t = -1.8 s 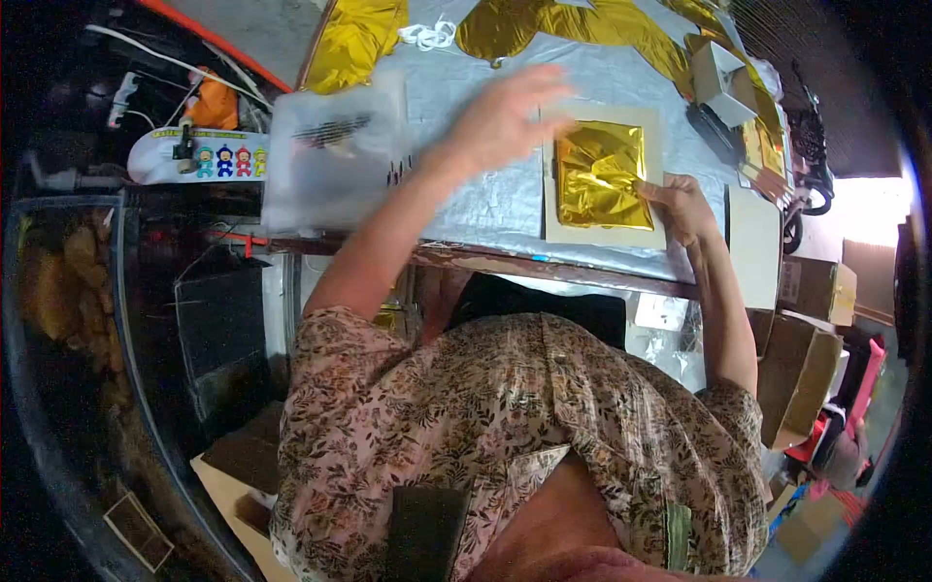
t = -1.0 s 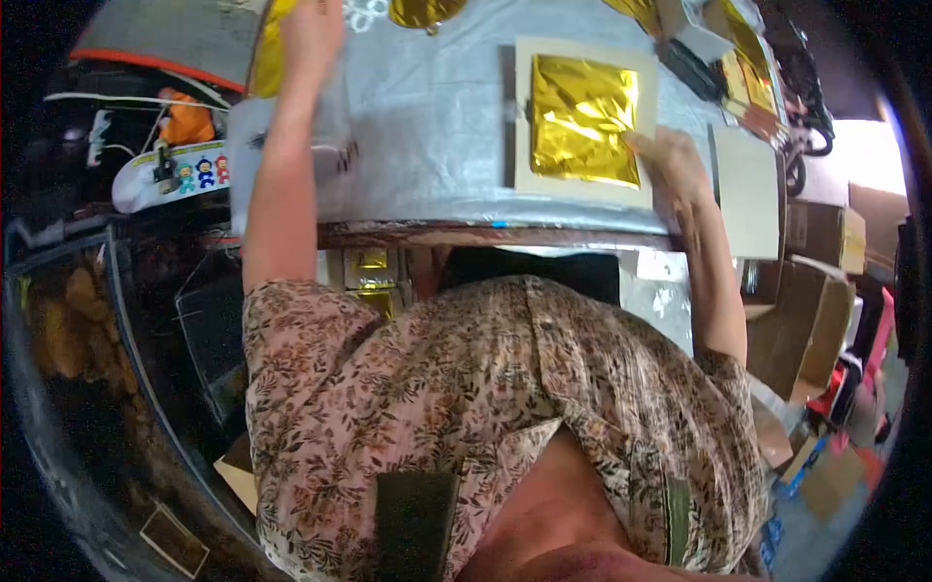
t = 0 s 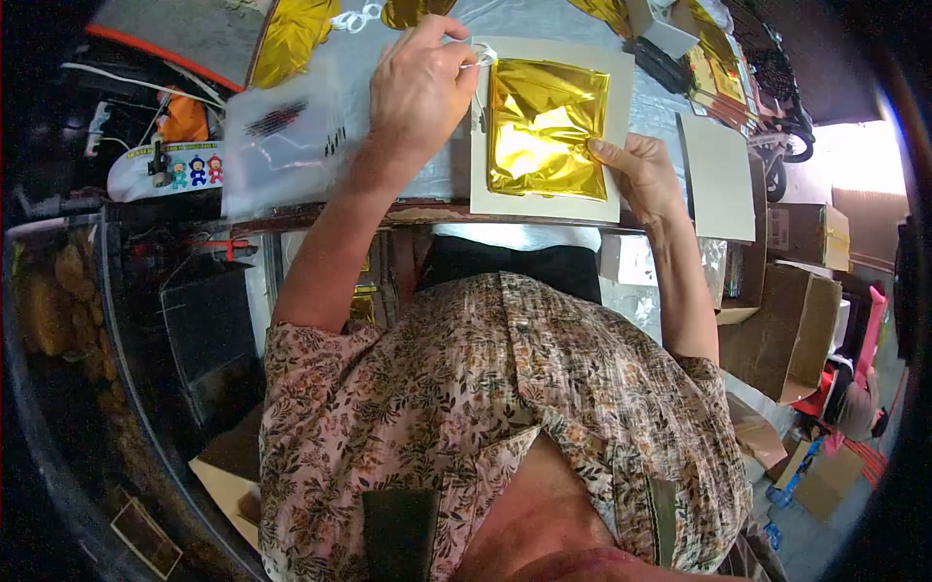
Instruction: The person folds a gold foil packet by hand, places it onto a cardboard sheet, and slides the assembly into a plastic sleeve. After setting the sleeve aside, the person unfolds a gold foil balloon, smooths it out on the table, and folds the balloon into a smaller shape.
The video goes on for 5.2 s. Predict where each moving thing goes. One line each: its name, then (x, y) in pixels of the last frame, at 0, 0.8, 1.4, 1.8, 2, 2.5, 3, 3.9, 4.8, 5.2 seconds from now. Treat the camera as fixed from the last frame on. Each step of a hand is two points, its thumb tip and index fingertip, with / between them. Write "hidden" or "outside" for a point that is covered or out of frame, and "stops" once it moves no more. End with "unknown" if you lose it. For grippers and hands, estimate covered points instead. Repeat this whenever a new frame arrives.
folded gold foil packet: (548, 128) (549, 133) (539, 146) (532, 152) (530, 151) (528, 152) (529, 148) (529, 150) (558, 134) (566, 139)
cardboard backing sheet: (550, 129) (552, 134) (540, 145) (532, 152) (532, 150) (532, 151) (532, 147) (526, 148) (558, 135) (565, 141)
small white ribbon coil: (476, 54) (469, 72) (464, 87) (462, 99) hidden hidden hidden hidden hidden hidden
left hand: (474, 66)/(472, 56) (476, 96)/(485, 69) (461, 91)/(458, 75) (470, 112)/(463, 85) (477, 112)/(480, 101) (484, 134)/(482, 129) (472, 135)/(468, 114) (470, 119)/(425, 65) (302, 160)/(296, 148) (285, 122)/(290, 116)
right hand: (593, 144)/(587, 147) (592, 154)/(582, 151) (583, 163)/(574, 158) (574, 167)/(567, 164) (575, 166)/(567, 165) (572, 166)/(561, 162) (574, 164)/(561, 162) (574, 167)/(561, 162) (598, 153)/(595, 156) (605, 162)/(597, 158)

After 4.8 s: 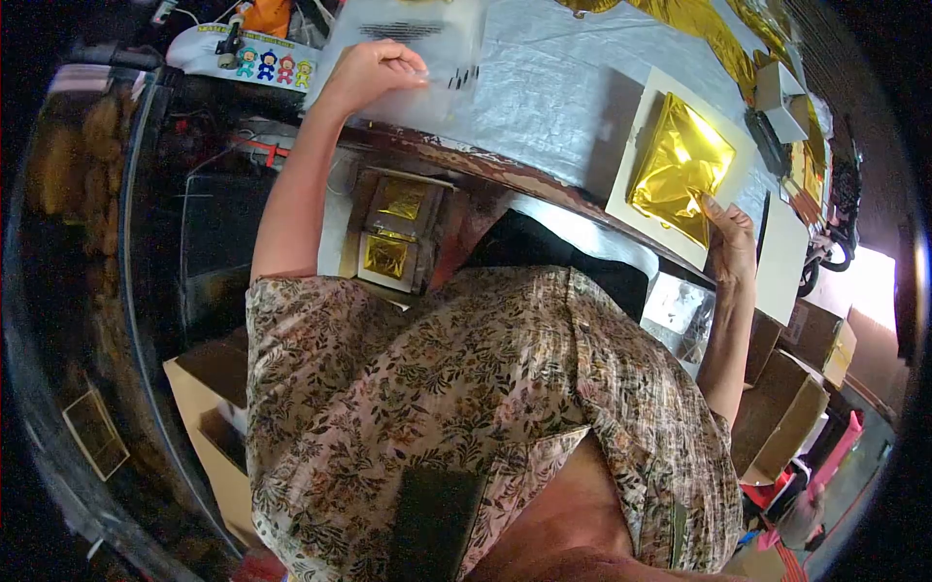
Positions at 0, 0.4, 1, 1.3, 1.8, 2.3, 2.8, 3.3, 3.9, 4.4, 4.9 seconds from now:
folded gold foil packet: (680, 167) (686, 175) (715, 188) (695, 188) (673, 174) (678, 158) (683, 153) (678, 148) (650, 134) (621, 101) (659, 108)
cardboard backing sheet: (680, 169) (685, 176) (713, 190) (691, 190) (674, 177) (677, 160) (684, 156) (678, 150) (651, 139) (622, 107) (659, 110)
clear plastic sleeve: (405, 58) (416, 56) (583, 87) (598, 101) (595, 96) (594, 100) (603, 113) (596, 112) (588, 104) (574, 95) (605, 82)
left hand: (421, 83)/(417, 70) (419, 38)/(424, 36) (620, 90)/(597, 70) (604, 135)/(588, 101) (610, 140)/(595, 108) (609, 117)/(596, 115) (629, 140)/(617, 134) (633, 139)/(612, 132) (631, 131)/(611, 133) (631, 120)/(611, 120) (572, 90)/(586, 63)
right hand: (708, 199)/(704, 201) (712, 210)/(705, 203) (737, 218)/(730, 218) (723, 209)/(718, 224) (708, 189)/(700, 195) (709, 176)/(705, 185) (713, 175)/(713, 178) (709, 165)/(714, 177) (682, 156)/(680, 158) (652, 129)/(665, 149) (695, 151)/(686, 148)

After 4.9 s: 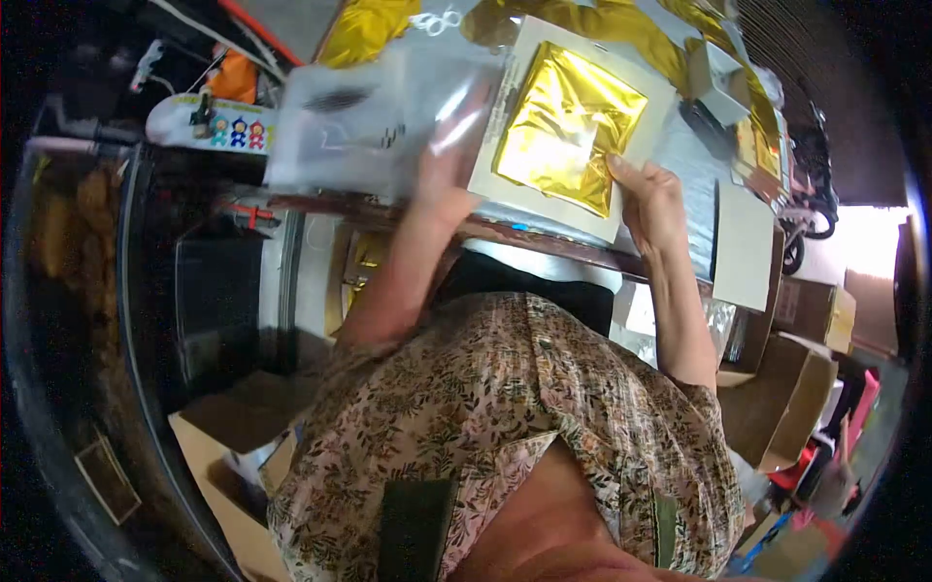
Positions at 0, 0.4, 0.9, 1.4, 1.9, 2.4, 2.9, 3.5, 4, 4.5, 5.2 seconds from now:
folded gold foil packet: (569, 128) (545, 157) (519, 156) (499, 158) (549, 160) (534, 148) (508, 154) (521, 154) (524, 150) (513, 147) (552, 121)
cardboard backing sheet: (569, 129) (545, 157) (516, 157) (497, 156) (552, 158) (536, 146) (515, 159) (525, 153) (530, 148) (518, 149) (553, 115)
clear plastic sleeve: (502, 119) (501, 141) (496, 148) (501, 153) (553, 153) (542, 142) (523, 156) (529, 150) (530, 146) (520, 146) (554, 108)
left hand: (481, 132)/(493, 101) (518, 117)/(546, 120) (551, 138)/(590, 126) (561, 136)/(610, 117) (494, 120)/(517, 121) (494, 135)/(494, 118) (545, 81)/(529, 79) (572, 132)/(544, 114) (573, 126)/(559, 123) (526, 75)/(517, 69) (453, 66)/(472, 64)
right hand: (612, 161)/(605, 160) (590, 189)/(582, 185) (563, 184)/(555, 187) (553, 187)/(543, 179) (597, 184)/(590, 191) (623, 172)/(615, 160) (640, 172)/(640, 162) (640, 135)/(644, 123) (596, 112)/(597, 104) (569, 80)/(564, 73) (630, 71)/(619, 69)

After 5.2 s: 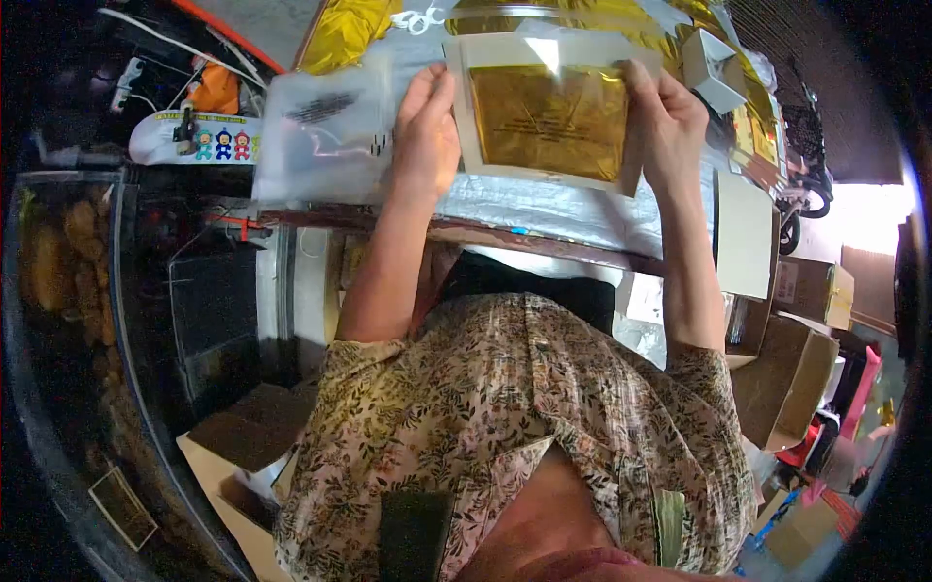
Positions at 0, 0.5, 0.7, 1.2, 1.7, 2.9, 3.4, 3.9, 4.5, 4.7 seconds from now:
folded gold foil packet: (549, 121) (545, 190) (533, 212) (543, 267) (547, 262) (542, 153) (548, 165) stops
cardboard backing sheet: (550, 115) (540, 172) (531, 196) (542, 251) (549, 249) (544, 152) (547, 163) stops
clear plastic sleeve: (550, 108) (540, 168) (531, 190) (542, 248) (549, 247) (544, 149) (547, 161) stops
left hand: (442, 68)/(461, 63) (463, 96)/(486, 86) (482, 116)/(509, 106) (515, 178)/(530, 166) (529, 175)/(536, 161) (506, 92)/(492, 53) (502, 108)/(495, 70) (493, 100)/(489, 89) stops
right hand: (630, 67)/(617, 63) (645, 100)/(625, 91) (628, 120)/(610, 114) (539, 183)/(536, 162) (546, 161)/(548, 157) (820, 247)/(823, 240) (607, 102)/(616, 77) (603, 123)/(605, 92) (629, 107)/(624, 92) (602, 111)/(600, 94)

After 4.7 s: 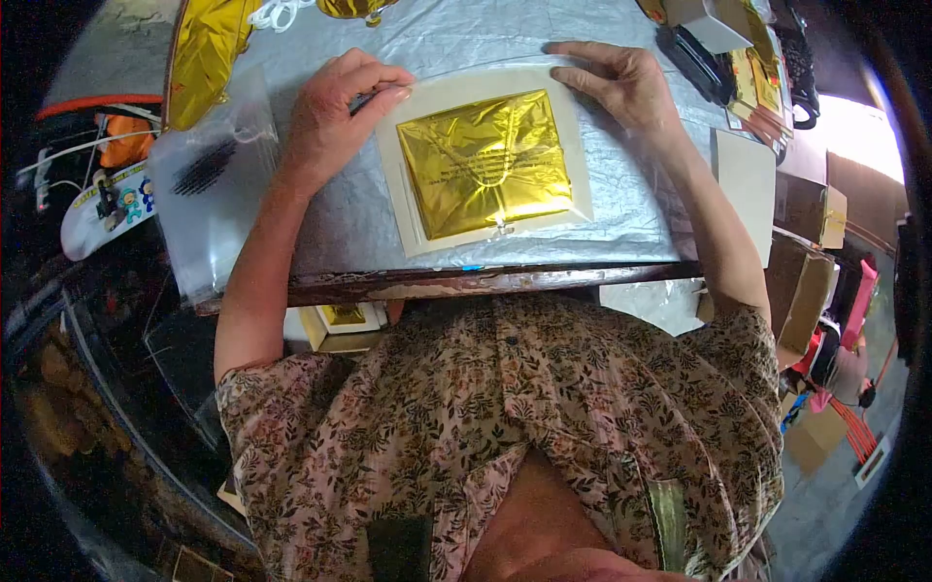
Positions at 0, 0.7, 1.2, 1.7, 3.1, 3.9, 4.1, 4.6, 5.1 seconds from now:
folded gold foil packet: (485, 164) (482, 166) (487, 165) (486, 167) (230, 383) hidden hidden hidden hidden
cardboard backing sheet: (485, 162) (483, 164) (487, 163) (486, 166) (228, 389) hidden hidden hidden hidden
clear plastic sleeve: (485, 159) (483, 164) (487, 163) (486, 166) (228, 389) hidden hidden hidden hidden
left hand: (399, 94)/(401, 81) (373, 136)/(408, 95) (481, 126)/(503, 67) (453, 146)/(469, 85) (234, 415)/(234, 397) (562, 364)/(578, 344) (644, 390)/(673, 364) (621, 311)/(624, 303) (652, 359)/(661, 349)
right hand: (561, 74)/(555, 48) (584, 94)/(554, 70) (582, 99)/(545, 67) (556, 100)/(502, 71) (610, 289)/(603, 288) (688, 302)/(658, 279) (680, 309)/(648, 286) (697, 351)/(704, 339) (716, 207)/(713, 178)

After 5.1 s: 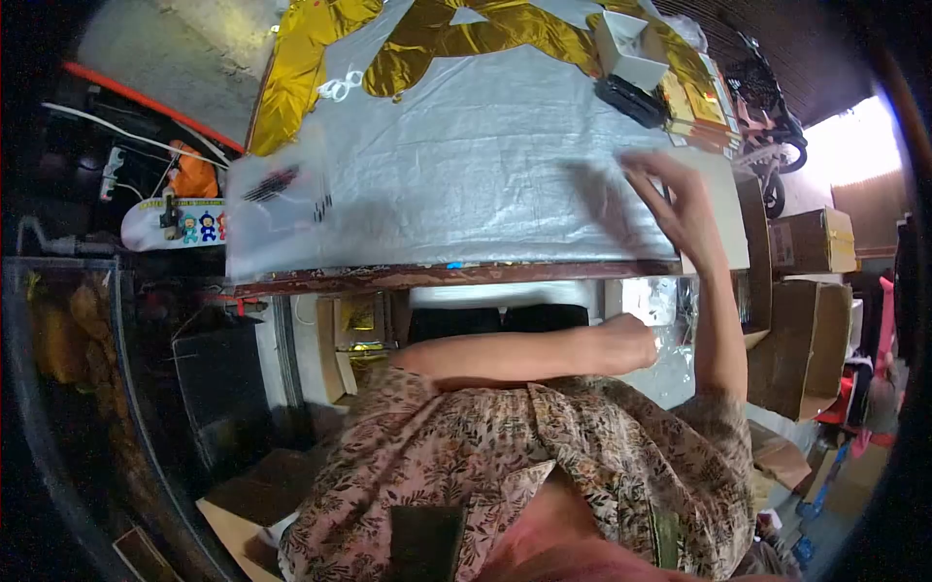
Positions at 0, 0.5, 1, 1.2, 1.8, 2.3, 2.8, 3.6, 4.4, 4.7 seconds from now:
large gold foil balloon: (473, 35) (473, 34) (471, 38) (470, 38) (451, 23) (436, 31) (438, 31) (463, 22) (440, 18) (451, 16)
left hand: (640, 369)/(649, 359) (404, 72)/(404, 64) (403, 66)/(401, 69) (408, 70)/(404, 68) (409, 62)/(405, 68) (397, 68)/(394, 61) (384, 67)/(387, 67) (412, 42)/(398, 48) (405, 17)/(396, 8) (426, 14)/(415, 19)
right hand: (634, 178)/(627, 159) (536, 61)/(544, 41) (539, 61)/(545, 42) (542, 60)/(546, 43) (434, 50)/(430, 41) (419, 56)/(421, 51) (416, 57)/(413, 55) (409, 57)/(413, 57) (435, 30)/(431, 37) (416, 35)/(417, 23)

